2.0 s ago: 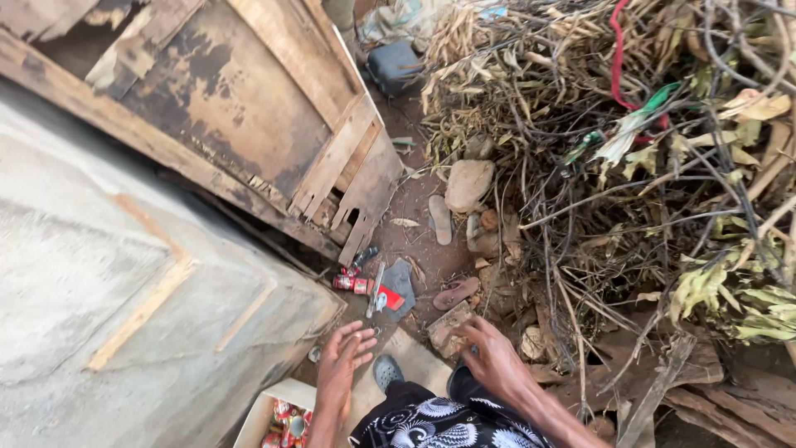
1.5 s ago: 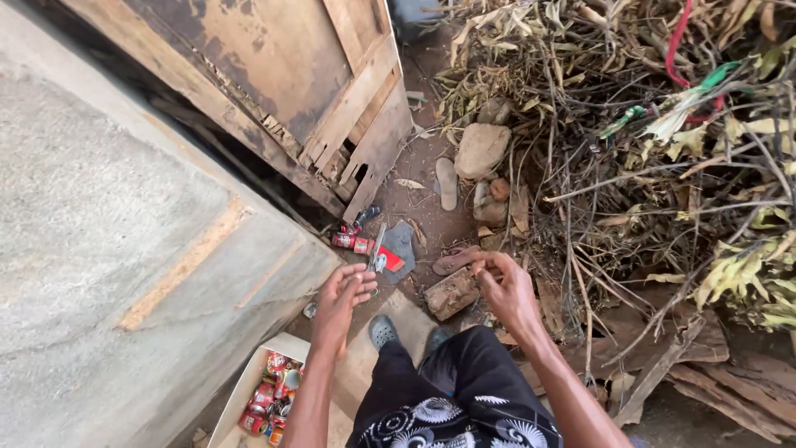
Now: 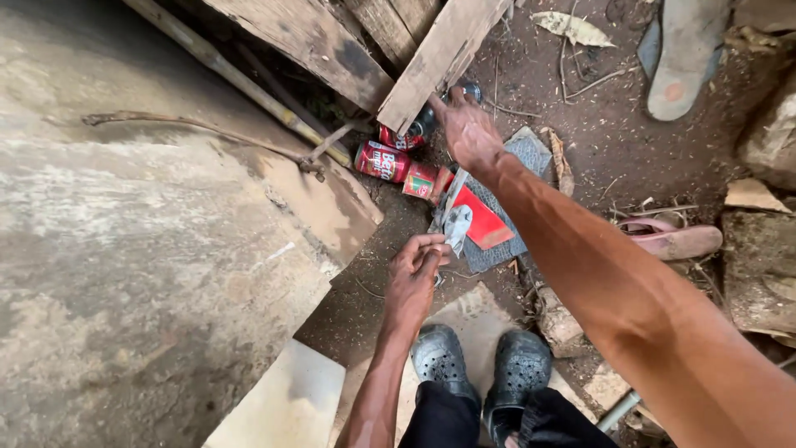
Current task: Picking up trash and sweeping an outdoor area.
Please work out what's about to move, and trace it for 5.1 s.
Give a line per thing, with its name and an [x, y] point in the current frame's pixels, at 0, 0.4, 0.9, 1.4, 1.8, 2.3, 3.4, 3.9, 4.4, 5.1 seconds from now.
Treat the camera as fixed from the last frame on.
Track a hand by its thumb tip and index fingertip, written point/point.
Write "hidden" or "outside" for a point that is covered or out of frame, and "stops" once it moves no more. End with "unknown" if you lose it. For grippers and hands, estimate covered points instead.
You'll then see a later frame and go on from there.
black spray can: [445, 106] [453, 142] [564, 301] [559, 326] [550, 346] outside [244, 429] stops
left hand: [437, 249]/[444, 240] [447, 255]/[455, 249] [599, 386]/[584, 351] outside unknown
right hand: [451, 116]/[428, 90] [491, 145]/[489, 139] [683, 356]/[672, 352] outside unknown

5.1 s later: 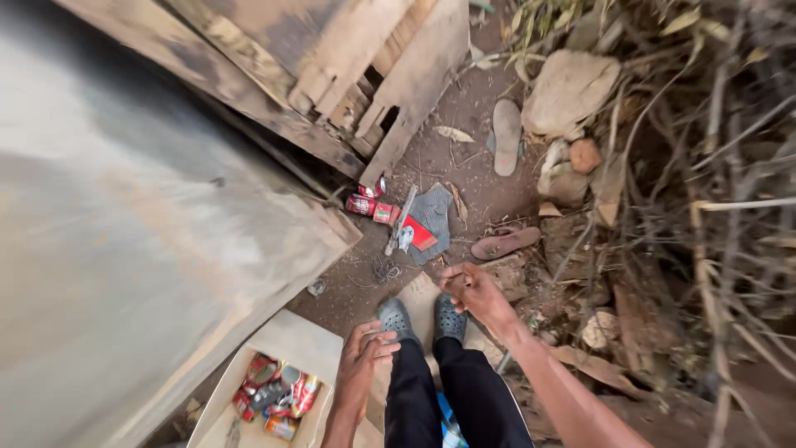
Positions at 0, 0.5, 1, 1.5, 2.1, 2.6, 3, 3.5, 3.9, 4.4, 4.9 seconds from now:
small red and green tin: [384, 214] [384, 214] [391, 214] [519, 222] [644, 339] outside outside outside hidden hidden hidden
left hand: [376, 335]/[380, 324] [386, 251]/[388, 247] [386, 276]/[381, 266] [432, 285]/[423, 267] [421, 432]/[405, 384] outside outside outside outside outside outside
right hand: [446, 284]/[446, 279] [397, 233]/[401, 210] [391, 227]/[399, 200] [511, 243]/[547, 203] [662, 406]/[720, 310] outside outside outside outside outside outside/[534, 421]

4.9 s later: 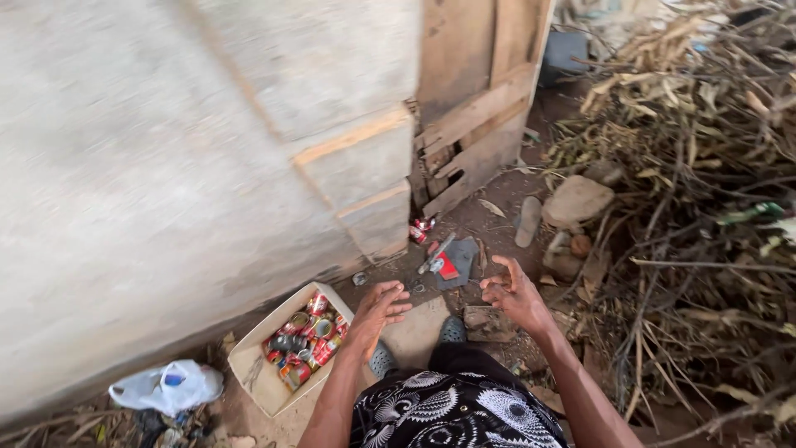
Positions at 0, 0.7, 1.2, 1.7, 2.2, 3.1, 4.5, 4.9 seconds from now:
red malt drink can: [417, 234] [417, 234] [417, 234] [417, 234] [411, 231] [455, 245] [436, 233] [439, 234]
left hand: [397, 288]/[399, 284] [438, 247]/[435, 244] [446, 234]/[441, 232] [435, 241]/[434, 240] [430, 237]/[427, 233] [450, 247]/[441, 243] [437, 235]/[433, 234] [439, 236]/[436, 236]
right hand: [490, 285]/[495, 259] [518, 259]/[518, 242] [475, 238]/[476, 229] [433, 246]/[438, 238] [415, 241]/[421, 229] [463, 256]/[462, 253] [436, 223]/[440, 225] [435, 228]/[440, 233]

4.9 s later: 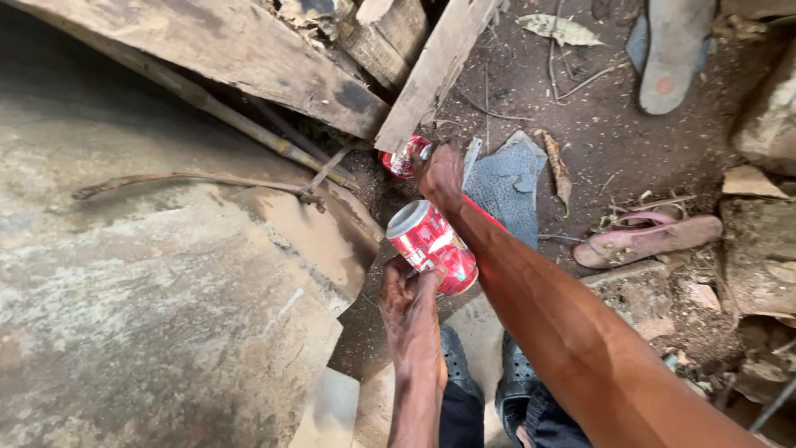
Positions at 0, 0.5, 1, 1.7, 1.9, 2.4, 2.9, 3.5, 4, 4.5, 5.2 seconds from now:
red malt drink can: [432, 248] [429, 249] [462, 278] hidden hidden hidden outside outside outside outside hidden
crushed red malt can: [405, 157] [416, 178] [529, 206] hidden hidden hidden hidden hidden hidden hidden hidden
left hand: [435, 267]/[422, 249] [433, 270]/[421, 252] [465, 300]/[449, 273] unknown
right hand: [415, 156]/[431, 165] [425, 171]/[438, 187] [546, 213]/[558, 233] unknown

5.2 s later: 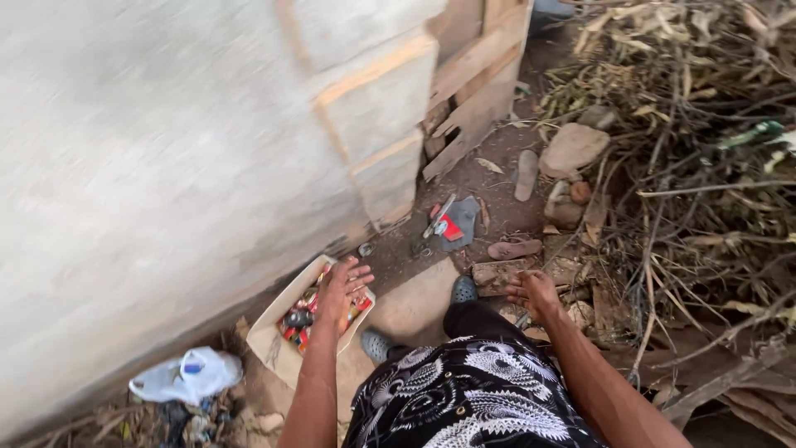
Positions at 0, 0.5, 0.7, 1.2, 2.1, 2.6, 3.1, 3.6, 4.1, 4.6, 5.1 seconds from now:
long gray metal strip: [439, 215] [439, 215] [439, 215] [439, 215] [439, 215] [447, 216] [450, 226] [467, 223] [428, 221] [381, 260] [291, 300]
crumpled silvery white scrap: [440, 227] [440, 227] [440, 227] [440, 227] [449, 235] [468, 239] [477, 246] [515, 229] [486, 207] [416, 215] [339, 217]
left hand: [346, 264]/[355, 261] [439, 244]/[440, 250] [449, 232]/[449, 238] [445, 226]/[445, 231] [438, 235]/[439, 237] [440, 228]/[436, 224] [447, 234]/[447, 235] [472, 231]/[474, 233] [434, 253]/[437, 252] [349, 319]/[362, 313] [255, 408]/[270, 397]
right hand: [522, 271]/[519, 274] [541, 240]/[536, 245] [536, 238]/[532, 240] [491, 236]/[488, 237] [459, 230]/[459, 232] [476, 232]/[476, 233] [491, 234]/[489, 235] [537, 211]/[535, 216] [519, 199]/[520, 201] [425, 234]/[428, 238] [327, 265]/[329, 267]

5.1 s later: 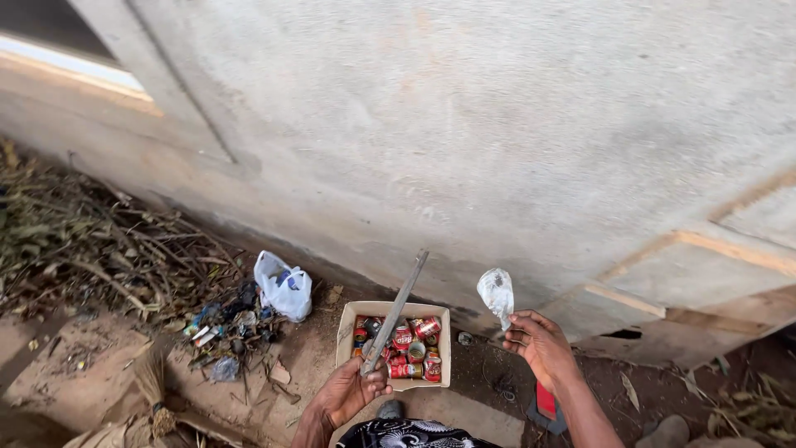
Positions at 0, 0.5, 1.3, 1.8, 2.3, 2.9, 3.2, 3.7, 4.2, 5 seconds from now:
long gray metal strip: [396, 311] [378, 349] [381, 335] [381, 335] [381, 335] [381, 335] [381, 335] [381, 335] hidden hidden
crumpled silvery white scrap: [496, 295] [467, 309] [445, 329] [387, 327] stops
left hand: [364, 354]/[378, 359] [355, 361]/[356, 370] [367, 330]/[373, 336] [359, 338]/[369, 345] [428, 348]/[431, 354] [565, 390]/[560, 399] [597, 413]/[591, 420] [573, 414]/[569, 421] [568, 421]/[567, 426] [563, 409]/[562, 412]
right hand: [515, 319]/[513, 322] [478, 331]/[474, 333] [452, 338]/[450, 345] [434, 345]/[433, 348] [552, 443]/[542, 438] outside outside outside [558, 416]/[564, 417] [560, 426]/[560, 426]

